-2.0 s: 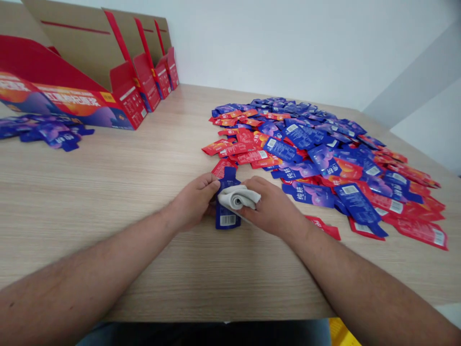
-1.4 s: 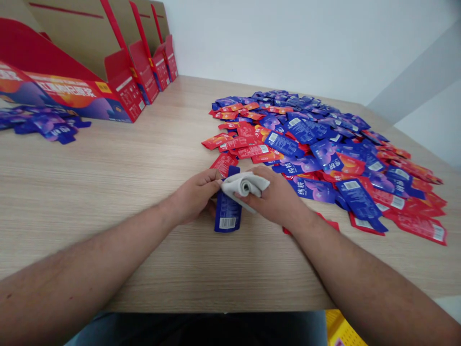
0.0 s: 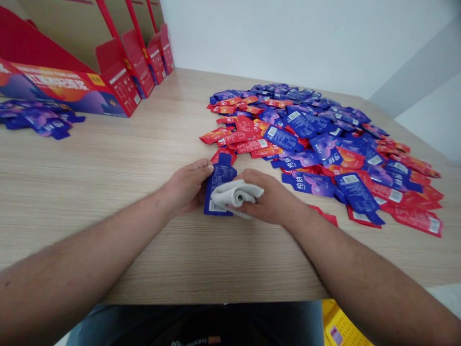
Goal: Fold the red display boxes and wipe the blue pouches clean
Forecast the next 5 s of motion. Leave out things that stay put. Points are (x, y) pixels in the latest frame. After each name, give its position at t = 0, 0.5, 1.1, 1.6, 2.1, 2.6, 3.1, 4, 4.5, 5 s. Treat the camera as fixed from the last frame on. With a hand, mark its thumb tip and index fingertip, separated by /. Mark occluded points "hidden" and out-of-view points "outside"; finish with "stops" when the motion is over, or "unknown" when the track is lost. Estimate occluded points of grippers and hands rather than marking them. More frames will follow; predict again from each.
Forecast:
rolled white cloth: (237, 196) (227, 208) (241, 185) (247, 181) (242, 185) (231, 199) (223, 208) stops
blue pouch: (220, 185) (222, 188) (226, 207) (187, 157) (43, 111) (78, 122) stops
blue pouch: hidden hidden hidden hidden hidden hidden hidden (219, 139) (218, 140) (186, 135)
red pouch: (223, 153) (223, 153) (223, 153) (223, 153) (223, 153) (223, 153) (223, 155) (190, 127) (197, 120) (194, 122)
left hand: (217, 170)/(215, 171) (221, 173)/(218, 176) (230, 184)/(224, 188) (167, 143)/(166, 154) (21, 105)/(34, 102) (179, 158)/(184, 158) (218, 163)/(226, 152) (219, 142)/(209, 139) (215, 145)/(210, 150) (181, 115)/(179, 116)
right hand: (230, 204)/(231, 195) (230, 204)/(229, 194) (230, 194)/(234, 185) (239, 182)/(241, 175) (234, 188)/(238, 185) (233, 205)/(229, 198) (227, 215)/(226, 204) stops

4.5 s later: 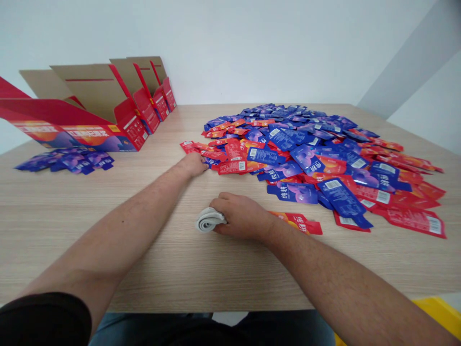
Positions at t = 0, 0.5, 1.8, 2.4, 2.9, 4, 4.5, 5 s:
rolled white cloth: (210, 220) (211, 220) (210, 233) (213, 221) (222, 201) (211, 225) (221, 199) (210, 226)
blue pouch: (209, 161) (176, 163) (209, 203) (209, 199) (209, 201) (210, 199) (211, 210) (211, 201)
left hand: (207, 166)/(203, 171) (170, 149)/(170, 149) (210, 193)/(204, 196) (208, 191)/(202, 194) (206, 189)/(201, 192) (207, 189)/(202, 192) (210, 193)/(204, 199) (209, 192)/(202, 197)
right hand: (212, 226)/(212, 217) (214, 227)/(210, 217) (218, 225)/(210, 217) (218, 223)/(212, 214) (219, 211)/(216, 202) (220, 221)/(213, 212) (221, 209)/(218, 202) (218, 226)/(212, 217)

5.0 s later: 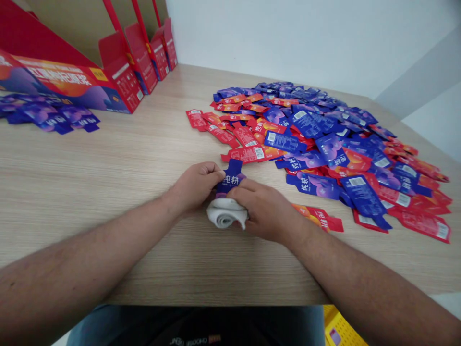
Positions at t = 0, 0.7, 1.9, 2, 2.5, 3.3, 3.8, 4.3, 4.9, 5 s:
rolled white cloth: (226, 213) (238, 193) (234, 205) (243, 186) (232, 209) (242, 185) (231, 209) (244, 184) (256, 170) (249, 178)
blue pouch: (229, 185) (229, 185) (227, 177) (226, 180) (227, 179) (226, 179) (226, 177) (225, 179) (232, 201) (230, 203)
left hand: (228, 175)/(220, 179) (226, 173)/(219, 176) (223, 168)/(216, 172) (223, 167)/(216, 172) (223, 167)/(216, 172) (222, 166)/(216, 171) (222, 167)/(218, 172) (220, 165)/(215, 168) (233, 180)/(226, 187) (233, 181)/(226, 187)
right hand: (235, 213)/(229, 203) (236, 206)/(232, 196) (238, 208)/(231, 198) (240, 197)/(235, 186) (237, 210)/(232, 199) (239, 197)/(236, 185) (237, 209)/(232, 200) (237, 195)/(236, 184) (242, 177)/(244, 170) (240, 180)/(243, 171)

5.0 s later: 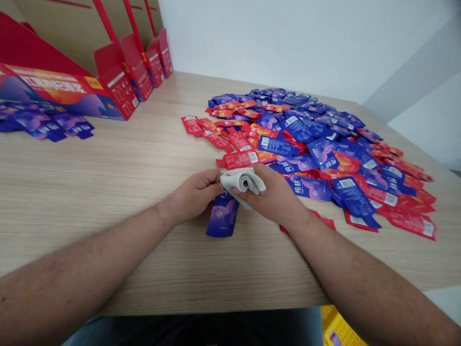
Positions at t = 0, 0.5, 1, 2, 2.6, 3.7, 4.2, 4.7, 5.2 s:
rolled white cloth: (243, 183) (246, 178) (250, 173) (225, 209) (222, 224) (251, 173) (248, 174) (225, 209) (228, 208)
blue pouch: (225, 208) (224, 210) (224, 208) (224, 195) (225, 185) (225, 203) (224, 208) (223, 191) (223, 182)
left hand: (227, 186)/(220, 192) (227, 188)/(221, 195) (227, 187)/(219, 195) (226, 181)/(217, 186) (219, 174)/(215, 178) (226, 182)/(220, 188) (228, 186)/(221, 193) (222, 179)/(216, 183) (217, 174)/(212, 176)
right hand: (234, 184)/(237, 175) (237, 182)/(241, 176) (238, 181)/(239, 174) (230, 212)/(229, 202) (229, 222)/(225, 212) (237, 181)/(241, 174) (236, 182)/(239, 175) (227, 214)/(226, 204) (229, 219)/(226, 211)

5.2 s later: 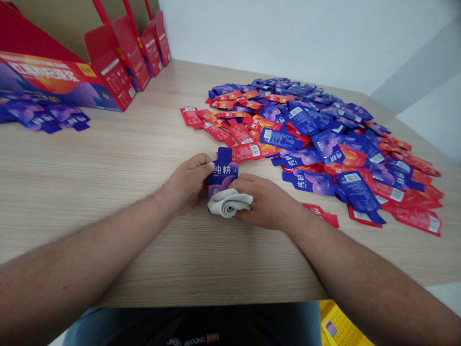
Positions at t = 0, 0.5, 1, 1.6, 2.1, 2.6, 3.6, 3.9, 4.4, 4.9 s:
rolled white cloth: (229, 203) (247, 176) (258, 169) (252, 168) (250, 170) (241, 182) (231, 196) (231, 197) (231, 207) (237, 194)
blue pouch: (223, 176) (223, 205) (227, 181) (231, 184) (233, 184) (227, 190) (226, 178) (226, 178) (222, 179) (222, 179)
left hand: (218, 168)/(212, 170) (229, 181)/(222, 185) (223, 163)/(217, 169) (225, 169)/(229, 172) (226, 170)/(219, 176) (226, 172)/(219, 177) (222, 168)/(217, 172) (221, 168)/(216, 172) (219, 167)/(214, 170) (218, 165)/(213, 169)
right hand: (230, 214)/(227, 206) (237, 182)/(240, 175) (240, 173)/(239, 166) (238, 170)/(240, 163) (238, 177)/(242, 169) (234, 189)/(239, 182) (232, 206)/(228, 195) (232, 205)/(228, 195) (235, 210)/(230, 201) (234, 202)/(230, 193)

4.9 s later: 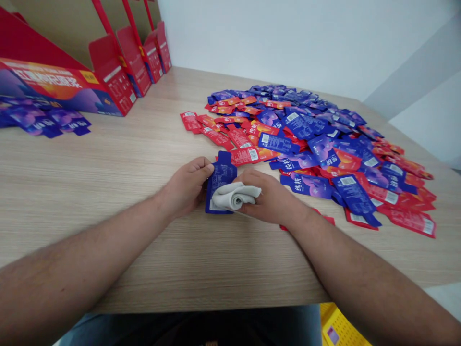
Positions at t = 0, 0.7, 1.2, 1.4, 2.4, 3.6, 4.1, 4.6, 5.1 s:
rolled white cloth: (236, 197) (247, 176) (238, 191) (238, 187) (236, 193) (239, 189) (238, 188) (227, 208) (241, 185)
blue pouch: (220, 183) (225, 205) (222, 204) (223, 197) (219, 201) (222, 205) (223, 195) (222, 187) (222, 204)
left hand: (217, 169)/(212, 173) (228, 185)/(219, 191) (229, 181)/(222, 187) (225, 177)/(218, 180) (225, 178)/(218, 182) (229, 183)/(222, 186) (223, 176)/(217, 180) (222, 176)/(215, 180) (227, 181)/(219, 185)
right hand: (233, 205)/(229, 197) (236, 180)/(241, 174) (232, 195)/(234, 186) (230, 201)/(232, 190) (234, 195)/(235, 186) (233, 193)/(237, 185) (232, 201)/(230, 191) (232, 210)/(228, 201) (234, 188)/(239, 180)

